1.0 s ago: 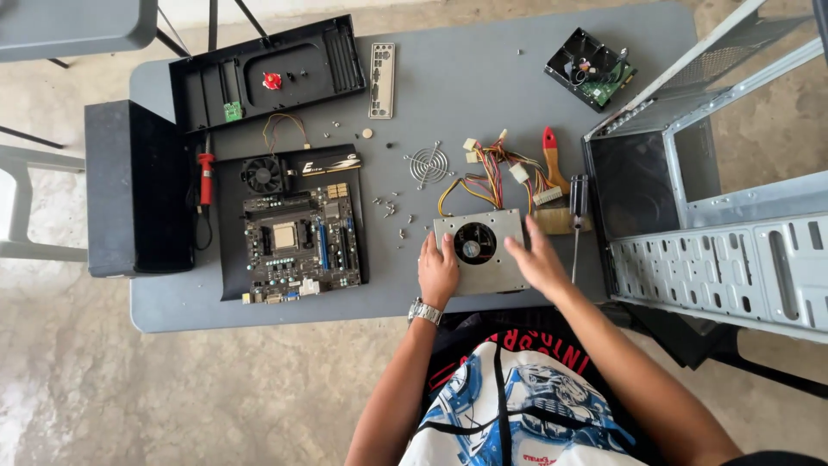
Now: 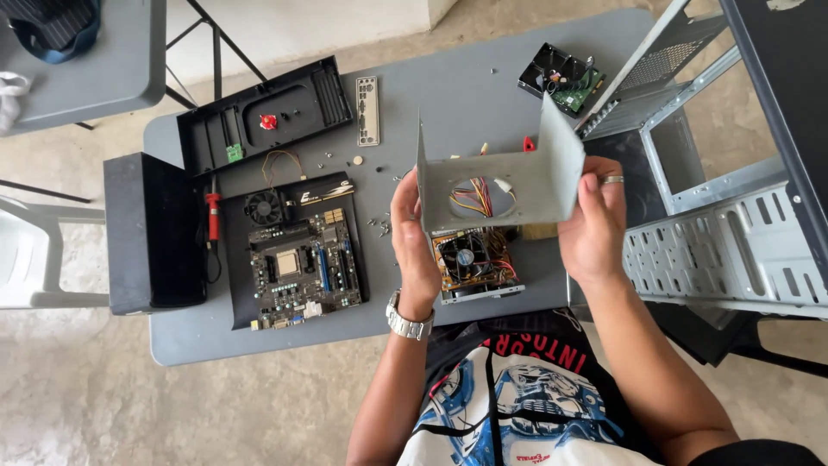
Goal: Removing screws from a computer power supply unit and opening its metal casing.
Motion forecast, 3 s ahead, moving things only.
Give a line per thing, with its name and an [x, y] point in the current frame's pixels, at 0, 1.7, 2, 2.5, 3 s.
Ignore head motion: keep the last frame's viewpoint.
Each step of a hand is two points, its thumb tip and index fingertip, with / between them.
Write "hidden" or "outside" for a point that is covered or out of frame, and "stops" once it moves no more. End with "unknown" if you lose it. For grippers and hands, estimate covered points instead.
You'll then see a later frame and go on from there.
gray metal power supply cover: [495, 188] [441, 110] stops
black computer tower case: [718, 175] [718, 175] [701, 176] [655, 149] outside
left hand: [410, 229]/[416, 173] [435, 265]/[424, 294] [446, 234]/[434, 267] outside/[814, 171] outside
right hand: [573, 180]/[576, 158] outside outside outside outside

